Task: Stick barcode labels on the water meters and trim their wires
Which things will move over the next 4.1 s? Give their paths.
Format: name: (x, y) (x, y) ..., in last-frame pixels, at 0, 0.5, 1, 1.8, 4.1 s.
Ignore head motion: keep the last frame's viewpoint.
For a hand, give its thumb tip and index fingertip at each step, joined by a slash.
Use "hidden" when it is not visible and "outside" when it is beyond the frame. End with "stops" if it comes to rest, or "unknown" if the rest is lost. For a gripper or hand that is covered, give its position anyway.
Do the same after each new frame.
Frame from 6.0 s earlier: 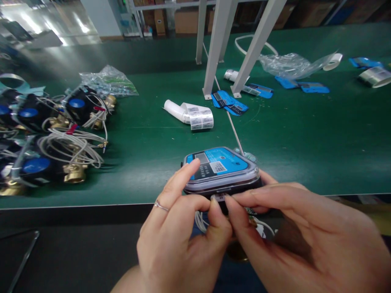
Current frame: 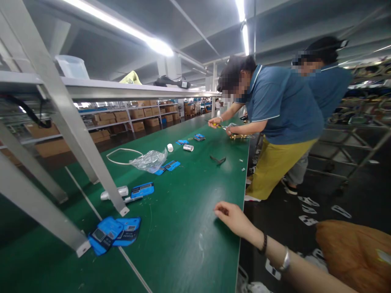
black-handled wire cutters: (218, 161) (200, 232) outside hidden hidden
right hand: (218, 210)/(214, 211) (212, 208)/(209, 214) outside/(156, 277) unknown

